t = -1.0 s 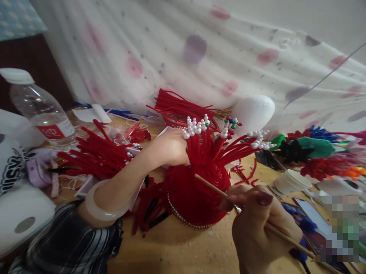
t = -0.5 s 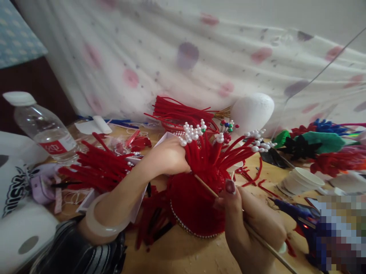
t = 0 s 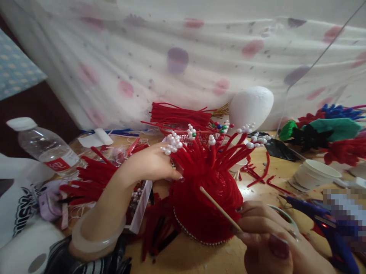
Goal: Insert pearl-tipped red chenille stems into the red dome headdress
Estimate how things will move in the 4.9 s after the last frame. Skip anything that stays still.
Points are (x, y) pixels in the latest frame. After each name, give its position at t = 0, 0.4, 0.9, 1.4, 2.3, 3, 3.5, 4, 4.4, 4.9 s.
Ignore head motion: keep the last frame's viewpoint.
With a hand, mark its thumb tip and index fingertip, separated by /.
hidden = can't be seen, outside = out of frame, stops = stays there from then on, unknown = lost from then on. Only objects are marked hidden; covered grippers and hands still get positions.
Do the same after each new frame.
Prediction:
wooden stick: (246, 234) (245, 233) (253, 235) (255, 241) (254, 235) (252, 238) (251, 239) (251, 238) (247, 226) (241, 217)
red dome headdress with pearl-tipped stems: (206, 198) (208, 195) (210, 195) (213, 197) (213, 198) (215, 200) (215, 200) (216, 201) (212, 203) (209, 200)
left hand: (177, 173)/(177, 174) (157, 176)/(161, 172) (162, 168)/(169, 155) (178, 158)/(176, 151) (197, 164)/(199, 157) (193, 164)/(194, 158) (186, 157)/(192, 149) (181, 154)/(182, 148) (180, 156)/(186, 145) (182, 157)/(187, 147)
right hand: (249, 231)/(237, 244) (244, 233)/(237, 241) (270, 228)/(244, 238) (253, 223)/(243, 240) (246, 217)/(230, 217) (238, 212)/(225, 214) (235, 211)/(223, 212) (236, 210)/(224, 214) stops

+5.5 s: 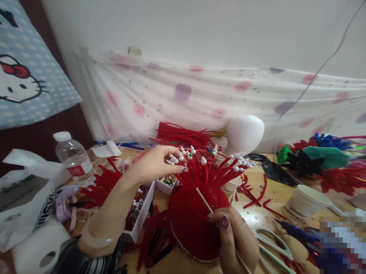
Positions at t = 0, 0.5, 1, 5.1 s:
wooden stick: (226, 234) (226, 234) (227, 235) (251, 217)
red dome headdress with pearl-tipped stems: (198, 213) (198, 212) (198, 213) (205, 210)
left hand: (184, 169)/(184, 164) (185, 168)/(181, 165) (184, 169)/(181, 165) (186, 180)/(183, 179)
right hand: (223, 217)/(210, 221) (222, 215)/(210, 221) (223, 217)/(211, 222) (292, 246)/outside

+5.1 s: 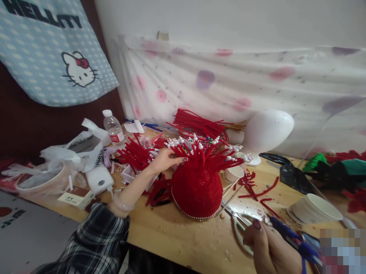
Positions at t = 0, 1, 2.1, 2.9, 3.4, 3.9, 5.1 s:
red dome headdress with pearl-tipped stems: (197, 184) (199, 184) (206, 188) (205, 188) (203, 188) (204, 189) (204, 193)
left hand: (187, 160)/(185, 159) (197, 165)/(196, 163) (205, 166)/(208, 155) (213, 162)/(212, 154) (215, 156)/(212, 150) (216, 152)/(212, 149) (229, 177)/(231, 152)
right hand: (253, 221)/(250, 243) (208, 167)/(207, 162) (211, 167)/(209, 157) (207, 163)/(203, 153) (207, 161)/(205, 150) (207, 161)/(209, 163) unknown

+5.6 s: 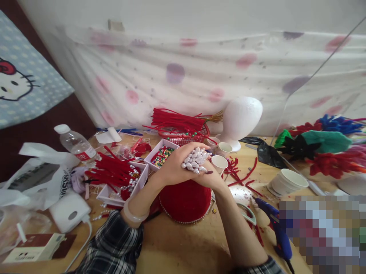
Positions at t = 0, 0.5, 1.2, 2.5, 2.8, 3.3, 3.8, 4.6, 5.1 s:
red dome headdress with pearl-tipped stems: (185, 195) (185, 195) (186, 190) (192, 192) stops
left hand: (207, 173)/(209, 150) (204, 171)/(206, 146) (172, 157)/(168, 136) (212, 235)/(223, 232) (202, 225)/(210, 220) (172, 208)/(178, 213) (199, 218)/(209, 215) (188, 222)/(193, 228) (193, 219)/(190, 205)
right hand: (183, 164)/(173, 164) (182, 163)/(173, 163) (203, 173)/(205, 170) (224, 237)/(219, 238) (213, 226)/(206, 225) (208, 219)/(204, 218) (214, 222)/(211, 222) (215, 216)/(212, 215) (212, 228)/(226, 200)

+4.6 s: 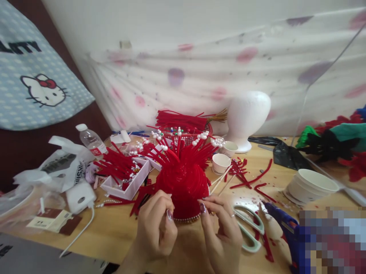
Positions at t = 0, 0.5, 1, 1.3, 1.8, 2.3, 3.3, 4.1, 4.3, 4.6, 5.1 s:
left hand: (171, 211)/(176, 217) (180, 210)/(172, 191) unknown
right hand: (204, 210)/(200, 209) (198, 221)/(213, 191) (212, 195)/(230, 172) (204, 216)/(227, 180) (179, 209)/(187, 181) (181, 208)/(187, 182) (176, 188)/(181, 166) (175, 181)/(182, 165) stops

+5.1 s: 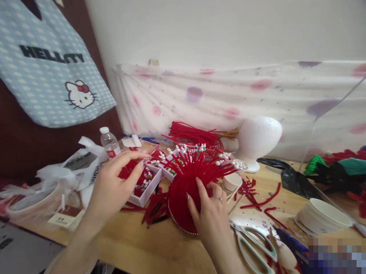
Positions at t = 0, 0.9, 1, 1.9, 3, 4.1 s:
small bunch of pearl-tipped red chenille stems: hidden hidden hidden (133, 216) (167, 230) (162, 233)
left hand: (142, 162)/(148, 159) (132, 168)/(140, 167) (132, 165)/(139, 163) (133, 210)/(136, 211) (173, 262)/(188, 262) (183, 258)/(176, 239)
right hand: (191, 196)/(197, 179) (184, 215)/(192, 196) (184, 215)/(192, 197) (185, 218)/(192, 199) (182, 269)/(175, 272) (183, 266)/(174, 267)

